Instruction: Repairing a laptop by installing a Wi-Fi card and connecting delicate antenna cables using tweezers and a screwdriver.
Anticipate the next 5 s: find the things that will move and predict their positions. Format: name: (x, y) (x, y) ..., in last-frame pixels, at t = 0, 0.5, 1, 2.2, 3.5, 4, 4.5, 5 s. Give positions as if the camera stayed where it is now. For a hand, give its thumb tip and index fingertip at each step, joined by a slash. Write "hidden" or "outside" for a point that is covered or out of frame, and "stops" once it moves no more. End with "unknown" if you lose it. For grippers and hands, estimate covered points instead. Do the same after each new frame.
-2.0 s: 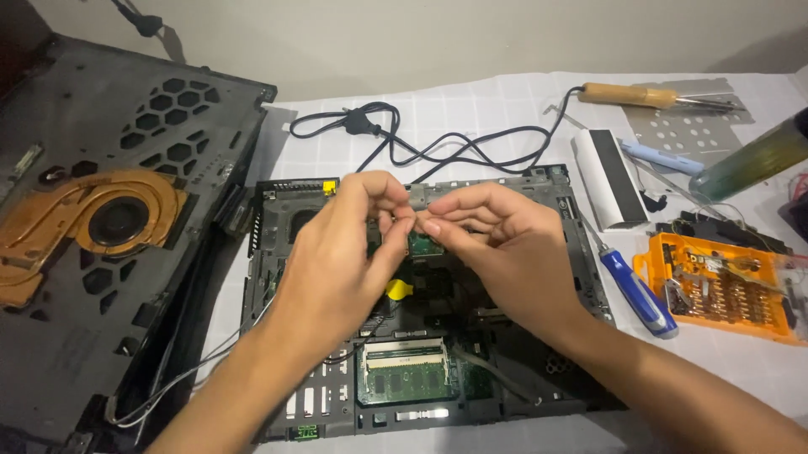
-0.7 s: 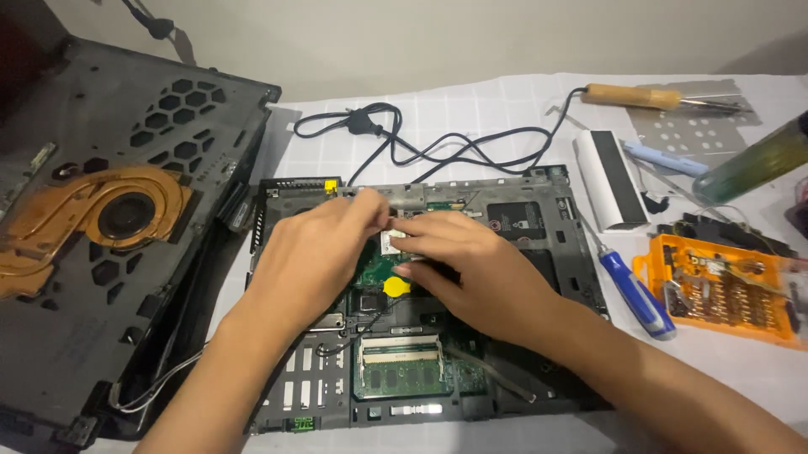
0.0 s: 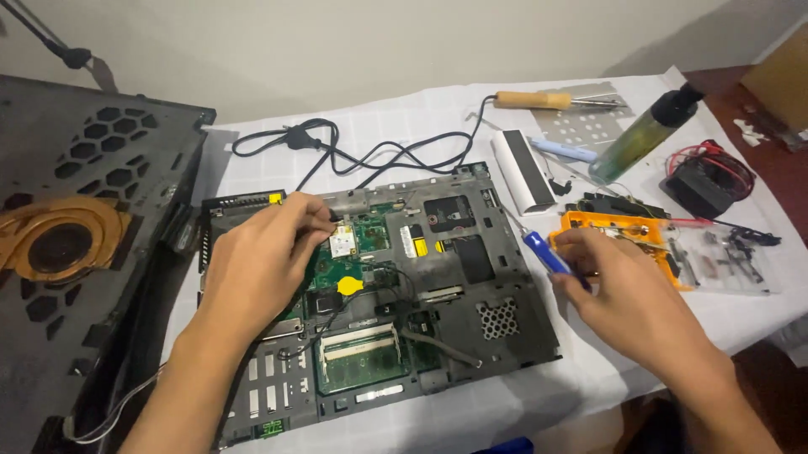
blue-handled screwdriver: (543, 250) (567, 147) (285, 150) (362, 121) (370, 123) (370, 125) (376, 172) (373, 162)
thin gray and white antenna cables: (159, 373) (147, 380) (152, 365) (103, 415) hidden hidden (183, 338) (193, 325)
left hand: (320, 236)/(321, 221) (320, 220)/(324, 201) (318, 208)/(324, 199) (298, 233)/(336, 203) (293, 221)/(337, 208) (305, 212)/(334, 210) (304, 199)/(308, 193) (298, 195)/(291, 190)
right hand: (563, 282)/(554, 247) (590, 144)/(648, 89) (278, 158)/(276, 116) (346, 109)/(355, 90) (356, 105)/(362, 86) (357, 108)/(359, 93) (336, 177)/(338, 177) (319, 184)/(348, 168)

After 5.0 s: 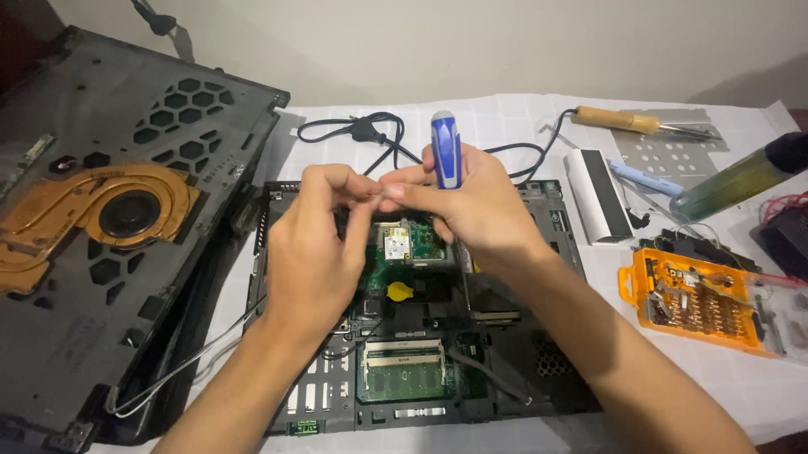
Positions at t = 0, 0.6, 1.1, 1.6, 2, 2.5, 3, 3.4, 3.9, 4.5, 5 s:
blue-handled screwdriver: (448, 174) (452, 175) (437, 190) (431, 212) (446, 185) (444, 184) (446, 184) (490, 161) (463, 148) (452, 149) (447, 152)
thin gray and white antenna cables: (244, 320) (241, 321) (231, 327) (222, 336) (215, 334) (221, 329) (227, 321) (219, 327) (220, 330) (231, 323) (235, 312)
left hand: (364, 198)/(360, 194) (376, 204)/(360, 189) (370, 198)/(352, 191) (372, 207)/(353, 189) (348, 200)/(349, 196) (354, 193)/(338, 187) (361, 209)/(352, 190) (348, 250)/(381, 226) (365, 237)/(384, 243) (357, 246)/(366, 228) (373, 235)/(355, 212)
right hand: (387, 189)/(418, 176) (397, 174)/(420, 166) (386, 189)/(410, 181) (386, 199)/(404, 194) (382, 198)/(424, 176) (380, 197)/(418, 172) (386, 199)/(421, 180) (477, 95)/(465, 112) (482, 110)/(474, 101) (447, 122)/(449, 115) (444, 125)/(449, 116)

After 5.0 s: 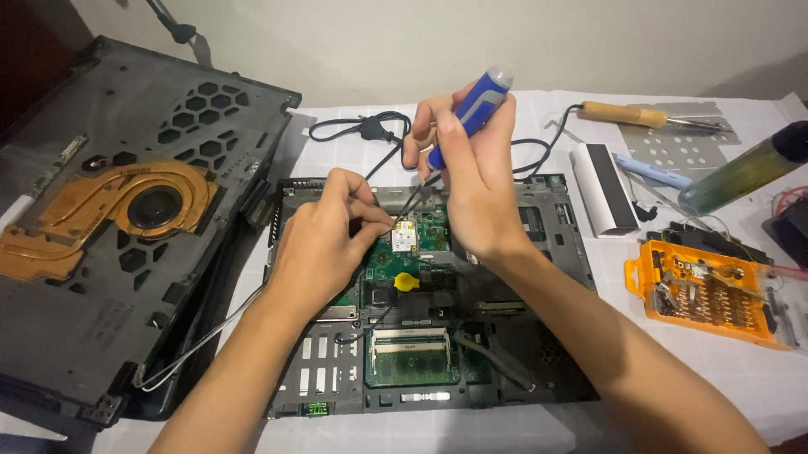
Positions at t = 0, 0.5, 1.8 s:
blue-handled screwdriver: (448, 141) (435, 140) (403, 148)
left hand: (380, 226)/(363, 204) (380, 224)/(363, 205) (397, 213)/(399, 223)
right hand: (444, 116)/(449, 107) (424, 120)/(429, 110) (376, 170)/(377, 136)

